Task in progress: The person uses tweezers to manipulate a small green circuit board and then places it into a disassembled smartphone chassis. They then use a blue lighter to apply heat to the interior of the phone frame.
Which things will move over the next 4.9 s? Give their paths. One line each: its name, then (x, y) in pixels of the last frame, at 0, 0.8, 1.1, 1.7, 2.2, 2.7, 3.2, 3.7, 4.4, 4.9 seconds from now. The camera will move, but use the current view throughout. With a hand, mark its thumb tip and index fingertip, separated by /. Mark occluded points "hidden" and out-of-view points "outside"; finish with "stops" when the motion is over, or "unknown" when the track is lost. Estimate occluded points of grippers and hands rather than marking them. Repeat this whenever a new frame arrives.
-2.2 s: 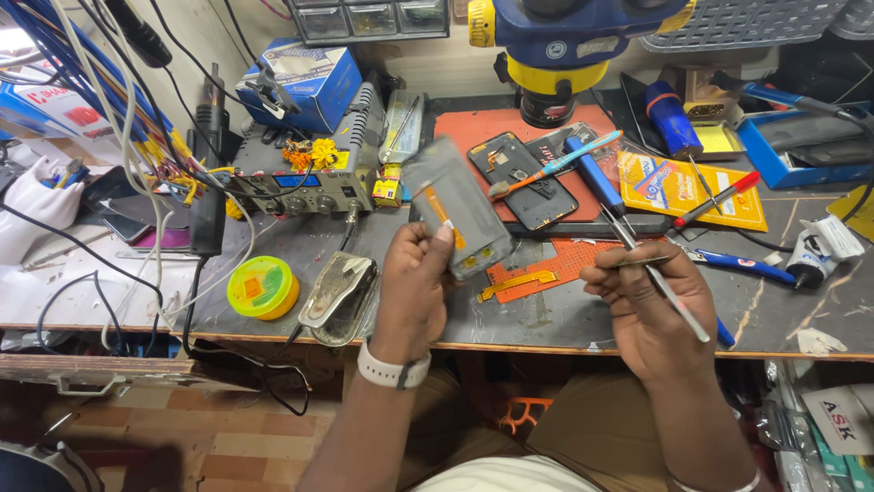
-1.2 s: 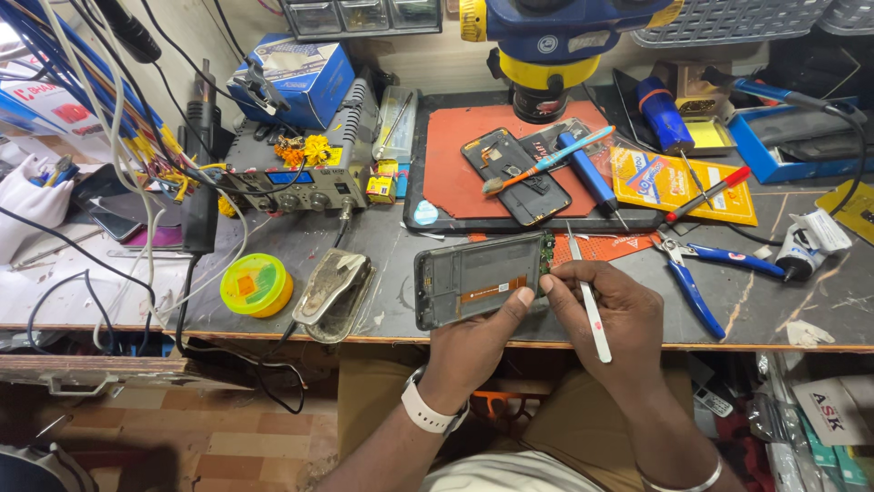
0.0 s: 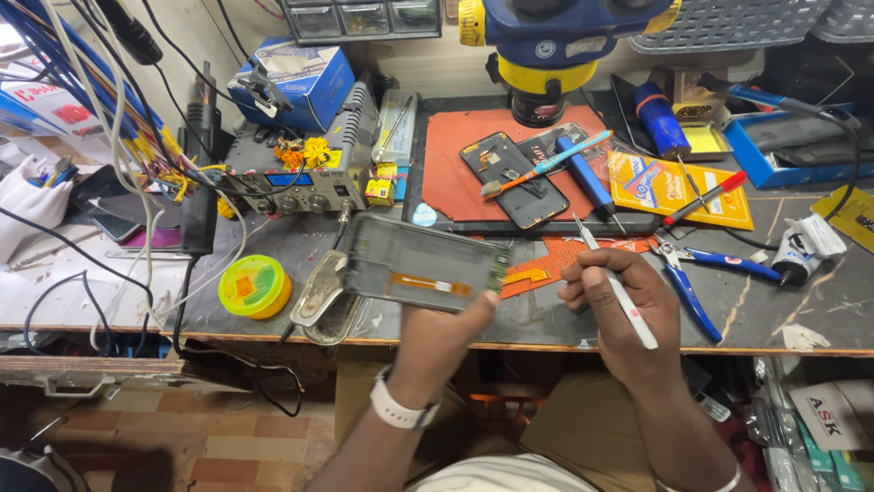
grey smartphone chassis: (423, 265) (418, 246) (445, 248) (456, 250) (448, 251) (445, 249) (432, 248) (433, 250) (430, 253) (427, 260)
silver tweezers: (616, 284) (611, 276) (571, 281) (557, 275) (557, 274) (545, 274) (607, 258) (652, 228) (614, 313) (555, 315)
small green circuit board: (497, 273) (464, 269) (486, 293) (486, 297) (527, 349) (527, 349) (527, 349) (527, 349) (545, 305) (491, 306)
curved orange flex cable: (526, 276) (540, 252) (489, 255) (479, 251) (469, 248) (468, 242) (454, 242) (456, 245) (454, 247) (445, 250)
left hand: (493, 297)/(480, 281) (478, 286)/(481, 288) (494, 305)/(492, 298) (497, 305)/(496, 284) (483, 273)/(486, 275) (484, 268)/(484, 273) (467, 262)/(467, 255) (470, 268)/(469, 262) (468, 269)/(464, 261) (465, 269)/(464, 268)
right hand: (591, 275)/(582, 261) (579, 271)/(581, 261) (526, 282)/(532, 269) (510, 271)/(530, 258) (511, 274)/(527, 256) (503, 270)/(519, 258) (578, 219)/(562, 234) (610, 201)/(634, 184) (562, 302)/(570, 289) (512, 306)/(520, 296)

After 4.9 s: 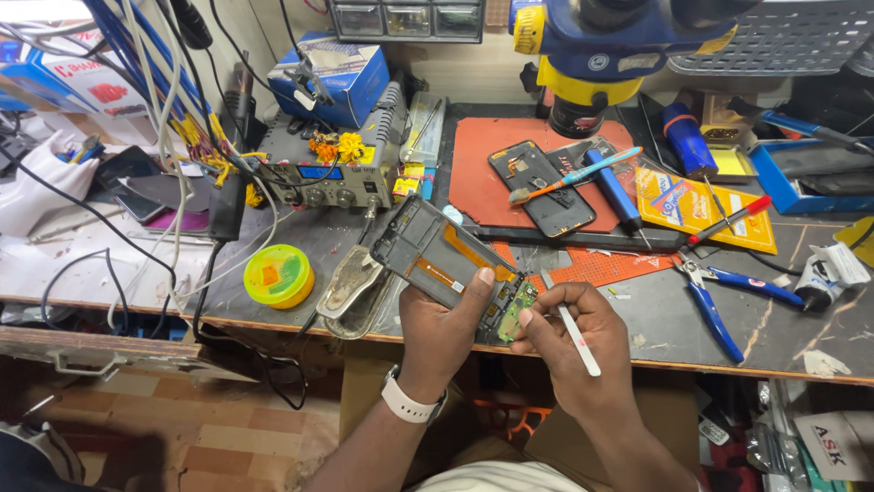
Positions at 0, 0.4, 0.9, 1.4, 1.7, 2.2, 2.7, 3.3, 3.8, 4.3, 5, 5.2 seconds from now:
grey smartphone chassis: (448, 262) (448, 261) (453, 255) (462, 248) (466, 250) (477, 246) (460, 248) (460, 248) (458, 253) (453, 256) (499, 249) (498, 245)
silver tweezers: (571, 325) (557, 315) (566, 290) (561, 289) (569, 289) (574, 288) (562, 290) (556, 287) (554, 290) (553, 291) (591, 274) (591, 270)
small green circuit board: (518, 312) (500, 308) (497, 309) (517, 300) (521, 303) stops
curved orange flex cable: (471, 253) (474, 253) (479, 251) (485, 255) (486, 261) (497, 262) (488, 264) (489, 268) (500, 275) (494, 271) (528, 256) (534, 272)
left hand: (486, 273)/(483, 273) (488, 275)/(488, 275) (492, 274)/(491, 266) (500, 311)/(503, 281) (502, 316)/(501, 283) (510, 297)/(466, 244) (505, 287)/(492, 282) (506, 288)/(496, 283) (512, 295)/(500, 286) (508, 294)/(492, 287) (532, 286)/(519, 283) (532, 283)/(521, 282)
right hand: (527, 314)/(536, 305) (517, 310)/(527, 299) (528, 294)/(536, 280) (526, 296)/(530, 282) (533, 297)/(538, 283) (537, 292)/(546, 279) (525, 300)/(533, 284) (521, 307)/(530, 281) (518, 304)/(527, 284) (519, 305)/(529, 282) (553, 282)/(560, 263) (551, 275)/(560, 254)

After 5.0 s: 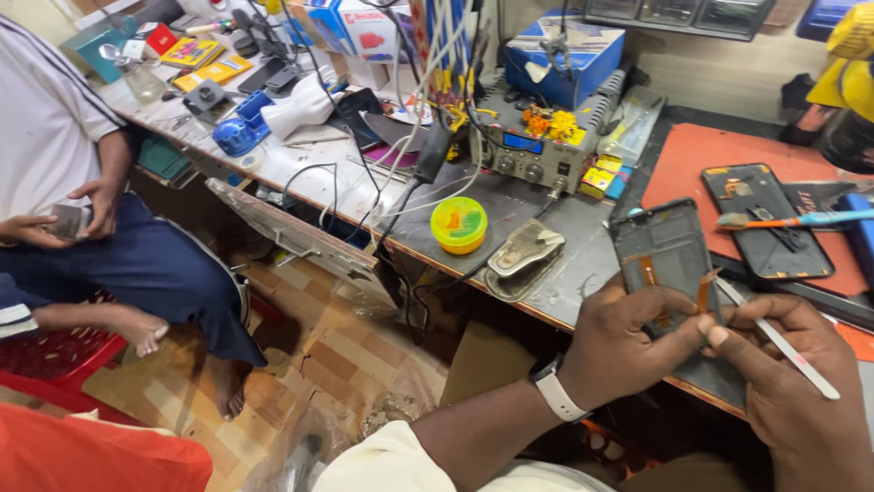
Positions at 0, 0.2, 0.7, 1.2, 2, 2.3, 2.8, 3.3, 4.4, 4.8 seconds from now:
grey smartphone chassis: (669, 273) (670, 269) (620, 260) (618, 261) (613, 268) (613, 268) (615, 269) (614, 272) (639, 326) (646, 334)
silver tweezers: (778, 342) (781, 337) (733, 342) (726, 340) (726, 341) (727, 341) (728, 340) (728, 342) (749, 336) (749, 335)
small green circuit board: (666, 340) (666, 339) (667, 336) (661, 334) (649, 343) (647, 343) (646, 343) (648, 344) (701, 354) (707, 357)
curved orange flex cable: (705, 292) (706, 313) (649, 297) (640, 289) (646, 289) (645, 286) (644, 285) (645, 288) (669, 320) (679, 333)
left hand: (706, 325)/(687, 316) (707, 321)/(690, 316) (666, 317)/(652, 309) (657, 316)/(648, 304) (657, 318)/(645, 311) (660, 317)/(647, 310) (659, 318)/(647, 310) (660, 319)/(648, 312) (620, 307)/(631, 300) (654, 326)/(640, 324)
right hand: (720, 333)/(738, 316) (722, 324)/(742, 305) (682, 342)/(703, 320) (675, 345)/(696, 323) (677, 345)/(695, 322) (676, 342)/(693, 321) (675, 342)/(695, 320) (674, 343)/(694, 321) (707, 330)/(725, 309) (711, 332)/(724, 311)

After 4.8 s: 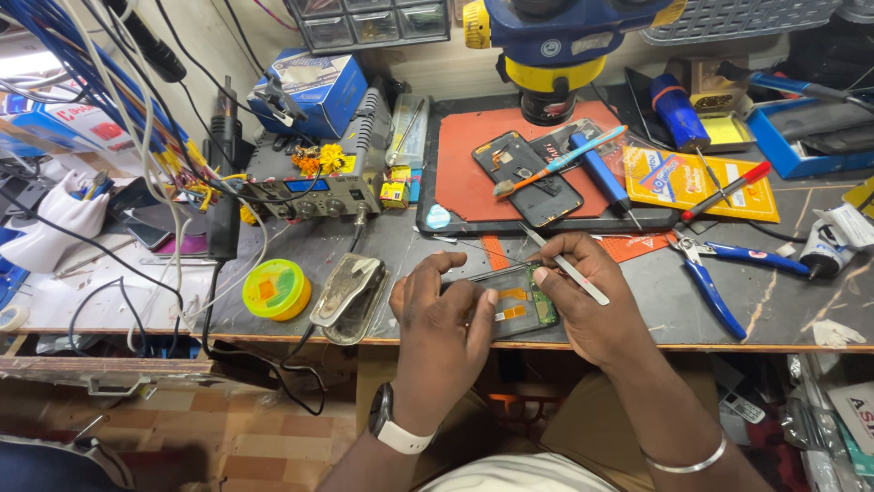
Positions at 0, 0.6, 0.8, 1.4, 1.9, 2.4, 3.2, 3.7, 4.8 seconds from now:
silver tweezers: (567, 267) (568, 269) (568, 270) (568, 270) (579, 264) (595, 257) (579, 265) (570, 268) (569, 273)
small green circuit board: (544, 301) (547, 304) (548, 305) (547, 306) (555, 299) (560, 295) (547, 314) (544, 318) (545, 323)
curved orange flex cable: (512, 294) (510, 284) (513, 285) (463, 300) (492, 325) (476, 305) (500, 287) (508, 299) (503, 301)
left hand: (492, 298)/(482, 300) (488, 290)/(481, 298) (491, 290)/(486, 298) (449, 302)/(446, 292) (475, 324)/(475, 309) (471, 304)/(466, 296) (502, 292)/(499, 283) (513, 303)/(500, 293) (505, 307)/(493, 296)
right hand: (541, 276)/(544, 254) (543, 278)/(545, 257) (544, 278)/(545, 258) (541, 281)/(544, 258) (551, 274)/(559, 252) (560, 269)/(575, 243) (551, 284)/(553, 255) (554, 302)/(552, 265) (549, 304)/(552, 266)

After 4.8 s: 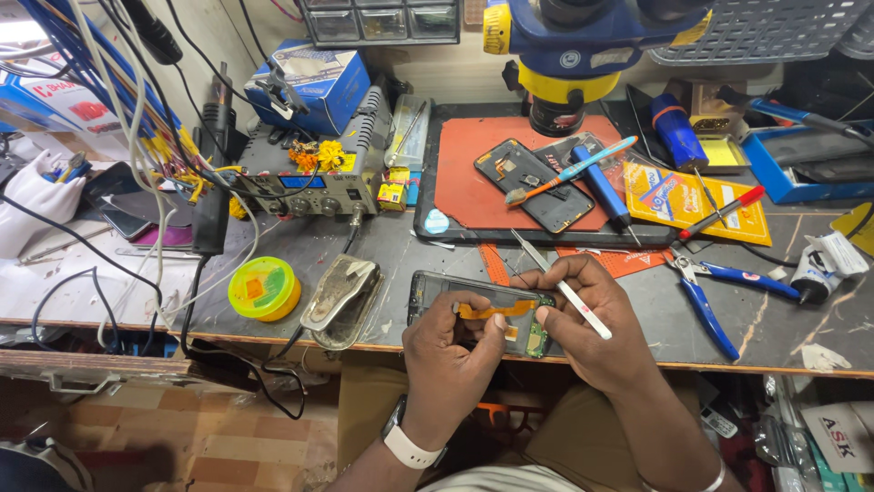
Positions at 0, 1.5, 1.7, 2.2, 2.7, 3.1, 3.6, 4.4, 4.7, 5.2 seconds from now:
grey smartphone chassis: (481, 309) (479, 313) (478, 313) (479, 313) (479, 312) (479, 312) (479, 318) (484, 284) (476, 271) (481, 270)
silver tweezers: (563, 286) (562, 293) (562, 293) (562, 293) (562, 291) (563, 293) (569, 297) (588, 279) (578, 282) (574, 290)
small green circuit board: (537, 335) (535, 339) (534, 338) (535, 339) (535, 339) (534, 340) (538, 347) (544, 321) (521, 327) (524, 325)
curved orange flex cable: (497, 310) (492, 316) (492, 315) (492, 316) (492, 314) (493, 315) (500, 318) (519, 278) (507, 270) (518, 275)
left hand: (498, 317)/(487, 305) (497, 321)/(485, 307) (497, 320)/(485, 308) (496, 323)/(485, 308) (497, 319)/(485, 306) (497, 320)/(486, 307) (504, 329)/(485, 303) (530, 317)/(495, 286) (512, 294)/(474, 250) (518, 301)/(482, 258)
right hand: (541, 316)/(546, 277) (538, 316)/(545, 288) (539, 318)/(545, 288) (539, 321)/(543, 287) (540, 317)/(544, 286) (538, 315)/(545, 289) (543, 316)/(551, 290) (561, 295)/(578, 268) (555, 307)/(568, 273) (545, 307)/(557, 283)

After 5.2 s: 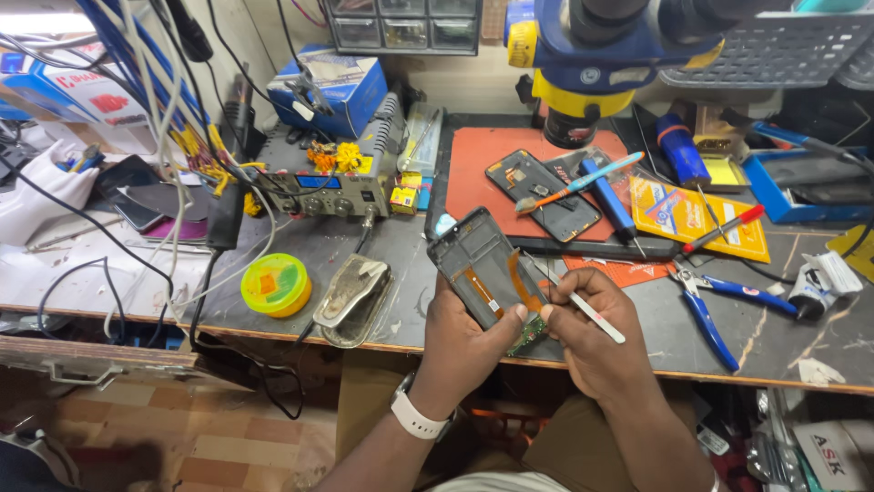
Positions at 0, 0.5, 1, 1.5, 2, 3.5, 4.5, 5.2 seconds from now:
grey smartphone chassis: (486, 276) (504, 289) (479, 279) (448, 260) (465, 264) stops
silver tweezers: (576, 299) (587, 299) (669, 279) (644, 277) (606, 169) (621, 244) (605, 304) (583, 304)
small green circuit board: (527, 332) (520, 351) (504, 337) (489, 293) (506, 304) stops
curved orange flex cable: (522, 283) (527, 294) (496, 276) (464, 245) (485, 253) stops
blue and orange toothbrush: (580, 183) (580, 183) (580, 183) (580, 183) (563, 191) (576, 182) stops
left hand: (523, 308)/(488, 264) (523, 307)/(523, 280) (490, 285)/(491, 260) (461, 272)/(460, 247) (477, 283)/(472, 248) (483, 285)/(474, 251) (482, 286)/(474, 259) (485, 287)/(474, 259)
right hand: (547, 315)/(560, 292) (548, 311)/(571, 285) (638, 277)/(654, 264) (611, 274)/(619, 270) (599, 193)/(589, 178) (608, 260)/(603, 241) (583, 312)/(586, 289) (574, 320)/(566, 292)

